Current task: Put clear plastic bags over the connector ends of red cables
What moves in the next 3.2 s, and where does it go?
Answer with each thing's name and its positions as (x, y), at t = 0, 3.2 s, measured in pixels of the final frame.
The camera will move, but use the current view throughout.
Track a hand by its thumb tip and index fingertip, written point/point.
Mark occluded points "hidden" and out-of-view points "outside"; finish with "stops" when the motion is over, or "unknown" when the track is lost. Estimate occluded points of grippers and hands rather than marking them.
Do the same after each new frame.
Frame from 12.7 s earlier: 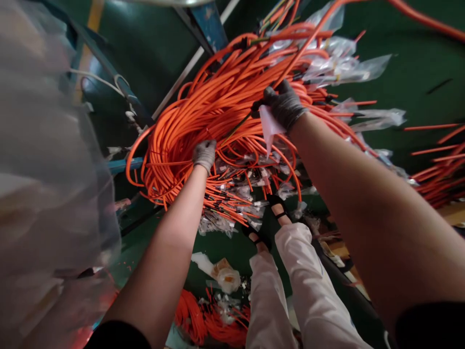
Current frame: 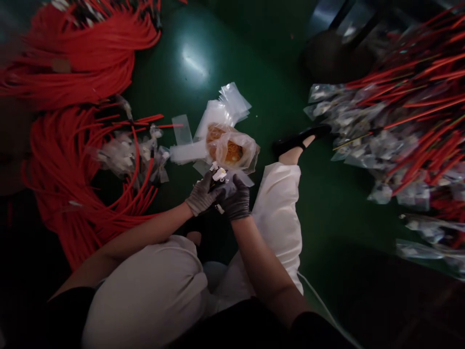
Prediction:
bundle of red cables with white connectors: (76, 199) (86, 201)
small clear plastic bag: (240, 177) (186, 164)
left hand: (221, 187)/(218, 175) (198, 179)/(197, 175)
right hand: (239, 173)/(229, 174) (212, 167)/(212, 167)

